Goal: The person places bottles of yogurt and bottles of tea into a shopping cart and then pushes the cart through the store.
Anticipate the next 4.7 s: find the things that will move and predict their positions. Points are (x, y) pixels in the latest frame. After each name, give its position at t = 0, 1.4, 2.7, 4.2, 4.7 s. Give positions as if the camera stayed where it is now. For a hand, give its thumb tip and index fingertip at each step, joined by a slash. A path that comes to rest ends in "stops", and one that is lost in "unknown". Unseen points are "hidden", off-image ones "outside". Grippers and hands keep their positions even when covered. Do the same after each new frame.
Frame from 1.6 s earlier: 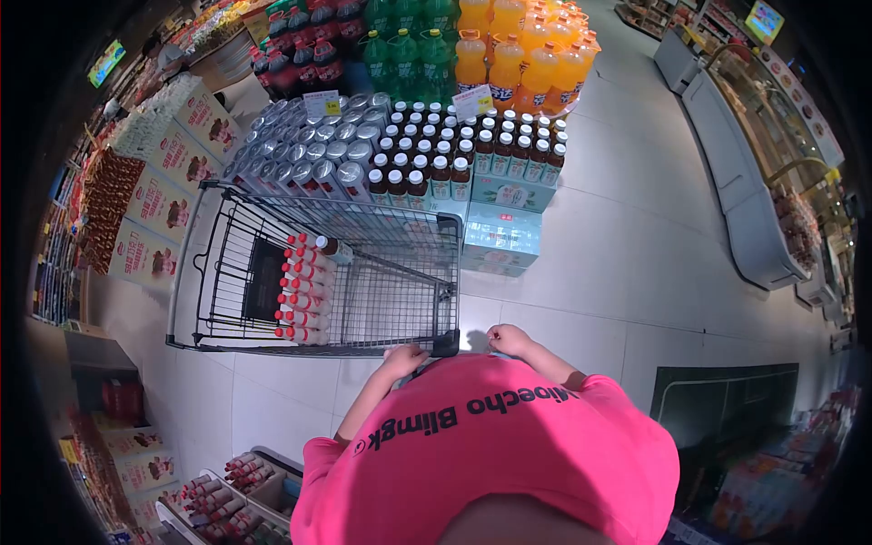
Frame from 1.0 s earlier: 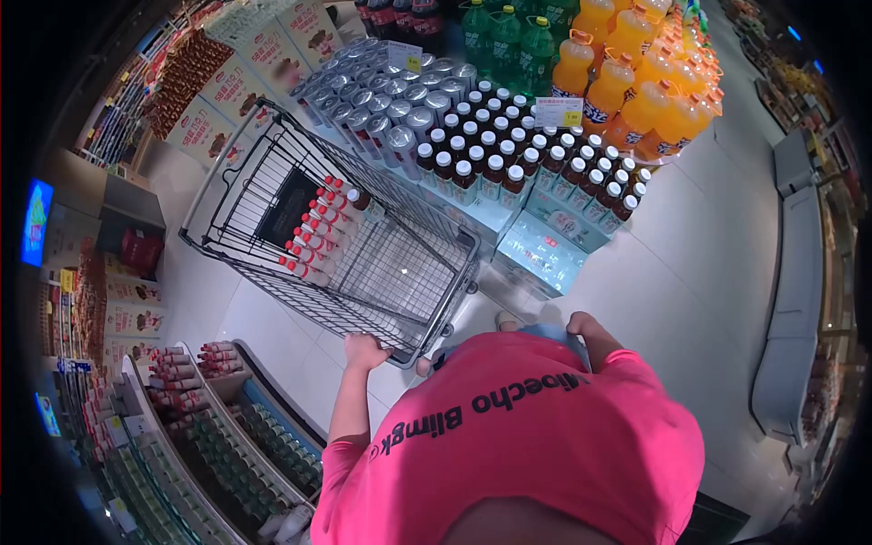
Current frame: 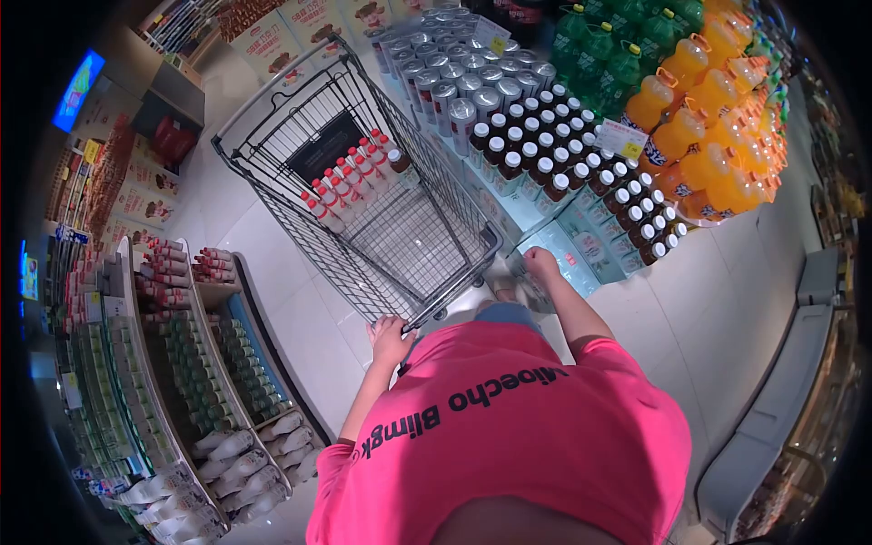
metal shopping cart: (371, 204) (375, 188) stops
white-capped tea bottle: (510, 168) (517, 164) (388, 196) (384, 174) (384, 174)
left hand: (415, 334)/(407, 324) (457, 273)/(437, 275) (402, 203)/(384, 190) (418, 203)/(402, 198) (478, 156)/(464, 129)
right hand: (526, 258)/(526, 259) (516, 169)/(514, 158) (461, 221)/(444, 215) (471, 151)/(472, 134) (496, 150)/(500, 142)

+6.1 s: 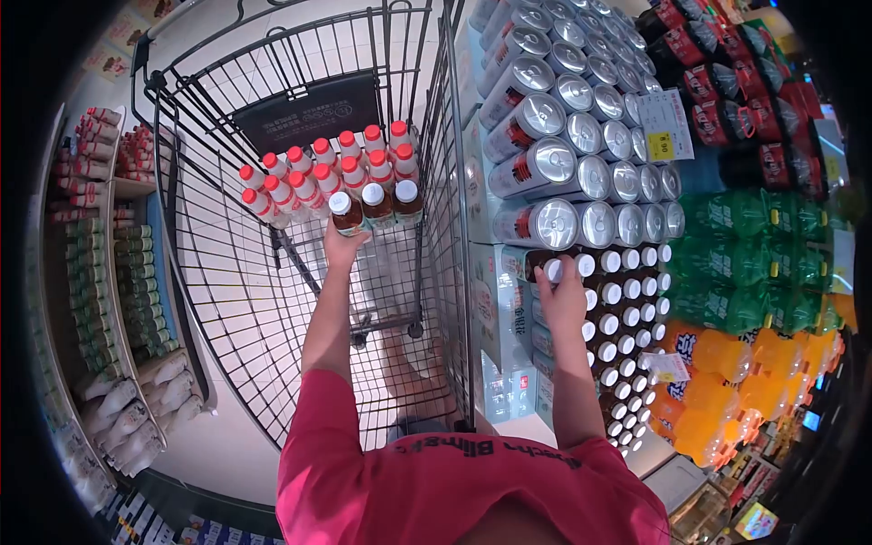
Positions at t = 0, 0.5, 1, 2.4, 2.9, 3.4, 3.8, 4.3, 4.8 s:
white-capped tea bottle: (545, 268) (541, 314) (522, 401) (306, 222) (315, 216) stops
white-capped tea bottle: (575, 355) (575, 355) (575, 355) (575, 355) (575, 355) (575, 355) (575, 355) (578, 353) (569, 462)
white-capped tea bottle: (574, 381) (574, 381) (574, 381) (574, 381) (574, 381) (574, 381) (574, 382) (574, 384) (612, 459)
left hand: (370, 233)/(346, 211) (369, 231)/(345, 206) (367, 227)/(333, 203) (327, 237)/(301, 213) (324, 237)/(308, 213) (336, 263)/(321, 245) (447, 367)/(459, 342) (572, 372)/(594, 354) (576, 482)/(571, 461)
right hand: (541, 271)/(561, 257) (533, 327)/(552, 304) (524, 434)/(528, 408) (380, 366)/(376, 358) (384, 364)/(385, 359) (400, 373)/(398, 366) (592, 384)/(618, 373) (568, 388)/(587, 383) (608, 471)/(631, 459)

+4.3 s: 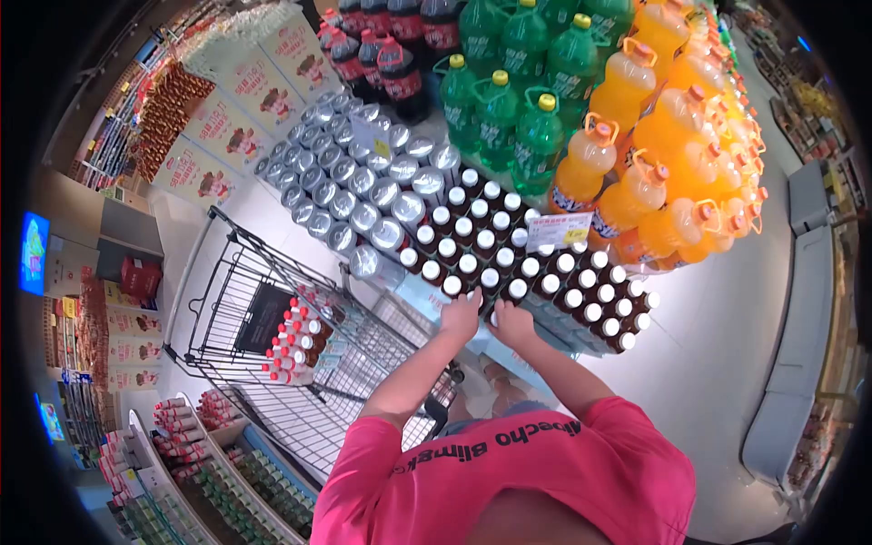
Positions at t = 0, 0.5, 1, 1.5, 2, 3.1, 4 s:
metal shopping cart: (324, 347) (324, 347) (324, 347) (324, 347) (324, 347) (307, 376) (303, 386)
white-capped tea bottle: (470, 300) (421, 367) (305, 463) (290, 394) (307, 385) (298, 386) (298, 386)
white-capped tea bottle: (499, 319) (515, 342) (308, 369) (302, 375) (319, 368) (306, 373) (306, 373)
left hand: (471, 316)/(474, 291) (413, 385)/(393, 373) (287, 479)/(276, 482) (273, 408)/(264, 410) (296, 382)/(286, 386) (322, 458)/(292, 464) (324, 458)/(296, 472)
right hand: (489, 326)/(501, 310) (505, 362)/(515, 338) (279, 416)/(262, 400) (282, 398)/(270, 388) (295, 377)/(287, 371) (400, 406)/(399, 404) (382, 425)/(382, 423)

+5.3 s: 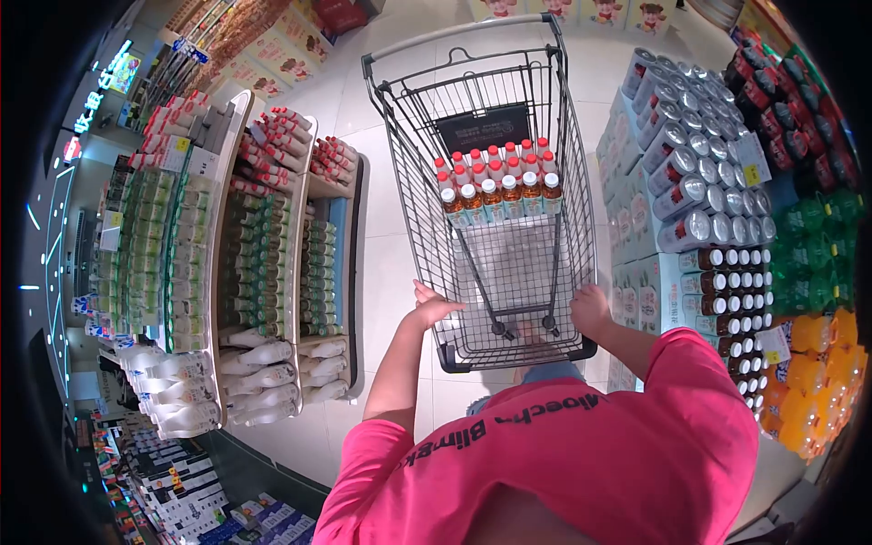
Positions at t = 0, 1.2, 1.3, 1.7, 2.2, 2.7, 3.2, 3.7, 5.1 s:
metal shopping cart: (500, 211) (462, 173) (465, 174) (477, 179) (510, 190) (541, 198) (558, 216) (563, 259) (573, 256)
left hand: (467, 305)/(411, 283) (424, 256)/(386, 236) (424, 251)/(390, 235) (435, 253)/(404, 230) (472, 266)/(430, 238) (498, 286)/(449, 249) (505, 297)/(458, 254) (524, 342)/(472, 305) (533, 364)/(479, 330)
right hand: (575, 313)/(579, 312) (531, 260)/(536, 260) (540, 258)/(543, 257) (553, 262)/(554, 262) (586, 278)/(588, 278) (603, 309)/(605, 307) (602, 328)/(604, 327) (622, 360)/(624, 358) (707, 288)/(727, 276)

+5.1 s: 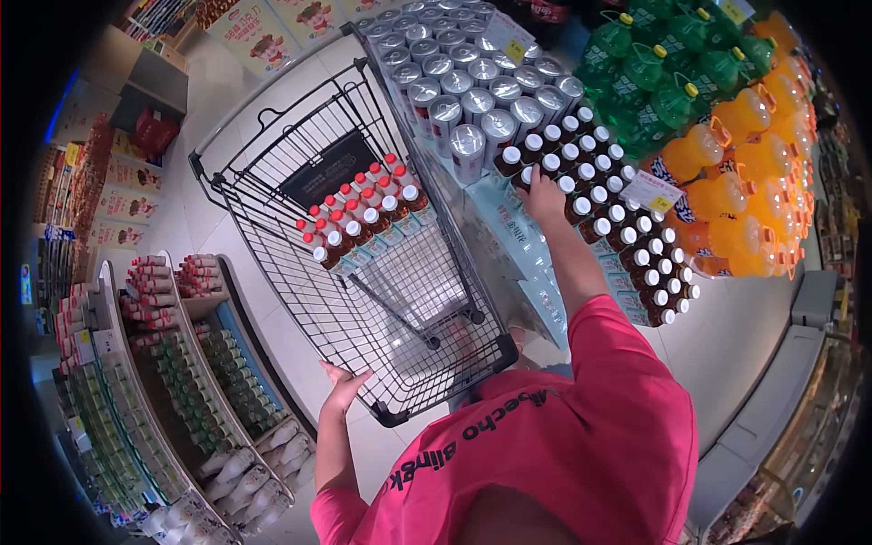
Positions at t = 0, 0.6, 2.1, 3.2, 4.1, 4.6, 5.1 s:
white-capped tea bottle: (523, 178) (525, 182) (443, 327) (420, 227) stops
left hand: (372, 370)/(320, 364) (373, 368)/(320, 363) (469, 344)/(425, 318) (434, 240)/(411, 229) (429, 239)/(412, 233) (438, 230)/(415, 231) (455, 279)/(443, 275)
right hand: (521, 192)/(538, 166) (521, 186)/(534, 169) (469, 367)/(436, 349) (428, 213)/(427, 208) (425, 215)/(424, 209) (468, 289)/(461, 278) (473, 293)/(471, 287)

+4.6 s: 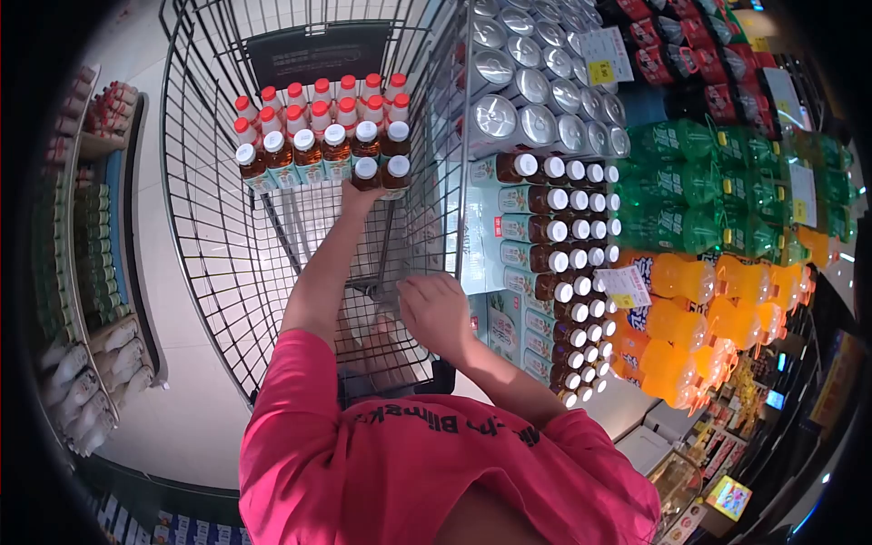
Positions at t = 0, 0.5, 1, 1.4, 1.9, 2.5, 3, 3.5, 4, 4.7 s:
metal shopping cart: (327, 198) (327, 198) (327, 198) (315, 201) (316, 202) (314, 201) (309, 193) stops
left hand: (384, 191)/(355, 176) (376, 260)/(362, 245) (403, 367)/(398, 350) (353, 405)/(330, 398) (358, 406)/(330, 393) (360, 407)/(330, 393) (360, 408)/(329, 392) (357, 405)/(327, 390) (349, 403)/(325, 388) (327, 395)/(319, 379)
right hand: (406, 302)/(404, 284) (410, 311)/(411, 303) (406, 309)/(406, 306) (417, 385)/(419, 367) (412, 387)/(417, 370) (414, 384)/(419, 368) (414, 382)/(419, 368) (414, 369)/(415, 360) (416, 374)/(415, 367) (519, 206)/(546, 190)

